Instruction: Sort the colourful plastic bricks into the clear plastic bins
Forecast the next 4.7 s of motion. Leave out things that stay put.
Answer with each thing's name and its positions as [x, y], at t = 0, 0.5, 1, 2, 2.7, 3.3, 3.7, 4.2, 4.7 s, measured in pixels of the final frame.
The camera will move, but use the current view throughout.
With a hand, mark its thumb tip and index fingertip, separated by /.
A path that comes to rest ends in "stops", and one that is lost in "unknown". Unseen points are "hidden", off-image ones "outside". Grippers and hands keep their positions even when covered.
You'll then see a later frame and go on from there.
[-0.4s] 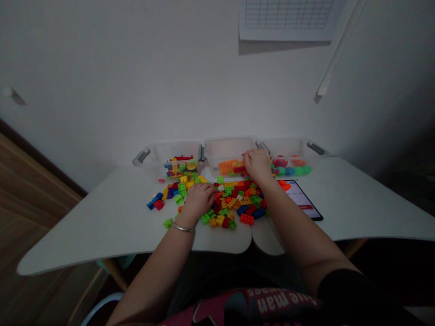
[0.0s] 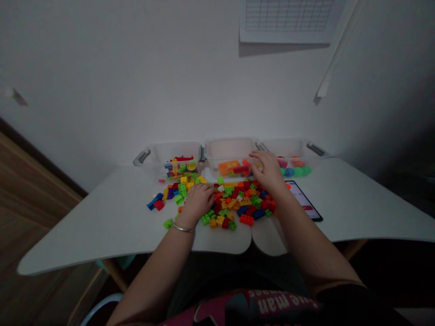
orange brick: [288, 187] [285, 186] [282, 185] [267, 182] [274, 148] [248, 161] [245, 165] stops
left hand: [214, 195]/[217, 193] [215, 195]/[218, 194] [215, 195]/[219, 194] [214, 195]/[217, 194] [214, 196]/[217, 194] [213, 196]/[216, 195] [213, 196]/[216, 194] [221, 201]/[225, 195] [228, 223]/[232, 199]
right hand: [252, 163]/[249, 156] [287, 186]/[285, 181] [281, 187]/[279, 183] [262, 181]/[259, 179] [280, 145]/[276, 142] [250, 154]/[248, 159] [249, 154]/[245, 154] [236, 210]/[230, 199] [235, 220]/[229, 205]

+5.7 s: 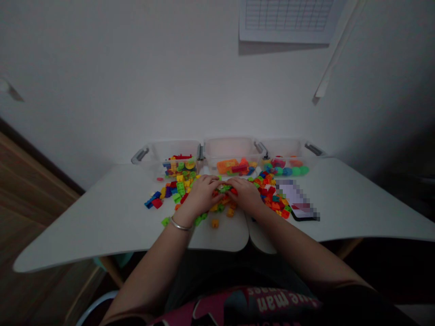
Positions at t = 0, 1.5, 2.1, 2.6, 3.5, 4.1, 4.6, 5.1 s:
small green brick: hidden hidden hidden hidden hidden [218, 186] [192, 164] hidden
left hand: [223, 196]/[225, 183] [218, 226]/[223, 193] [217, 202]/[225, 186] [217, 188]/[223, 177] [213, 181]/[217, 181] [221, 188]/[221, 188] [189, 166]/[188, 164] [183, 159]/[187, 157]
right hand: [228, 192]/[225, 184] [251, 212]/[247, 193] [245, 200]/[242, 186] [247, 196]/[243, 187] [219, 197]/[213, 194] [224, 194]/[220, 191] [217, 199]/[216, 201] [219, 204]/[215, 202]

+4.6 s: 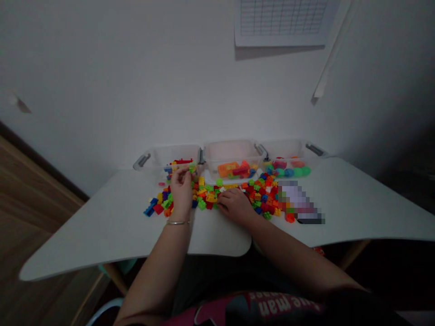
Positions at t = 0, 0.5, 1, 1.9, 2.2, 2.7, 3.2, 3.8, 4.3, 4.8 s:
left hand: [189, 172]/[187, 170] [183, 165]/[187, 162] [194, 168]/[193, 162] [214, 194]/[218, 194] [214, 194]/[218, 193] [220, 198]/[221, 195] [203, 181]/[203, 176] [189, 161]/[191, 159] [180, 197]/[173, 182] [189, 213]/[189, 203]

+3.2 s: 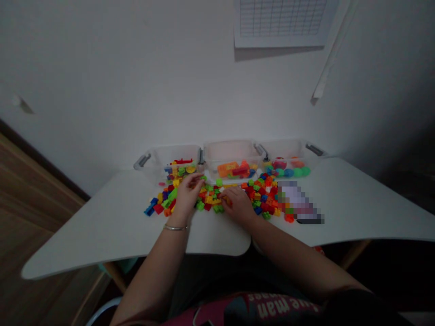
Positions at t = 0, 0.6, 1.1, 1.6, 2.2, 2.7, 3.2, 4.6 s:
left hand: [203, 180]/[203, 176] [190, 160]/[191, 159] [180, 196]/[173, 182] [189, 212]/[189, 202] [198, 202]/[199, 198] [212, 186]/[215, 186] [217, 193]/[219, 187] [216, 197]/[219, 193]
right hand: [223, 199]/[220, 200] [224, 200]/[219, 200] [224, 201]/[219, 200] [225, 201]/[219, 201] [213, 212]/[211, 202] [218, 203]/[215, 201] [221, 196]/[220, 192] [247, 160]/[243, 156]

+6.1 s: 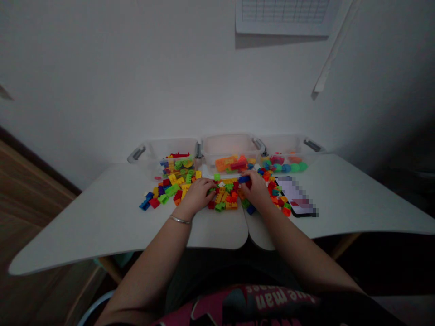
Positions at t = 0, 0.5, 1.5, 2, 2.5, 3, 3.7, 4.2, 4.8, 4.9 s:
blue brick: [244, 179] [249, 167] [229, 159] stops
orange brick: hidden hidden hidden hidden hidden [236, 192] [251, 156] [252, 149] [244, 158] [244, 160]
right hand: [244, 182]/[242, 177] [251, 170]/[255, 171] [248, 150]/[244, 154] [249, 150]/[244, 151] [227, 194]/[228, 189] [233, 196]/[235, 192] [253, 159]/[249, 151] [257, 149]/[247, 144] [245, 151]/[244, 154] [244, 150]/[245, 156]

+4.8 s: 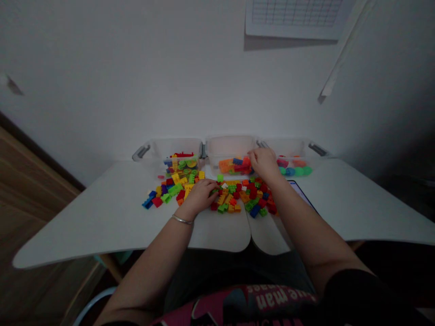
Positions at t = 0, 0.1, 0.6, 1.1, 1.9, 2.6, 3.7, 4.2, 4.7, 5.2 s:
small orange-red brick: hidden hidden hidden hidden hidden hidden [227, 188] [227, 188] [247, 161] [245, 162]
left hand: [217, 193]/[220, 190] [218, 193]/[220, 190] [218, 193]/[221, 190] [218, 192]/[220, 189] [226, 199]/[228, 196] [221, 194]/[222, 193] [221, 189]/[220, 183] [221, 190]/[224, 181] [219, 190]/[220, 183] [217, 191]/[222, 184]
right hand: [251, 153]/[250, 156] [251, 152]/[250, 158] [243, 165]/[236, 165] [232, 201]/[227, 198] [230, 196]/[230, 192] [227, 199]/[232, 192] [224, 192]/[221, 182] [224, 191]/[225, 186] [245, 164]/[242, 158] [244, 153]/[242, 157]

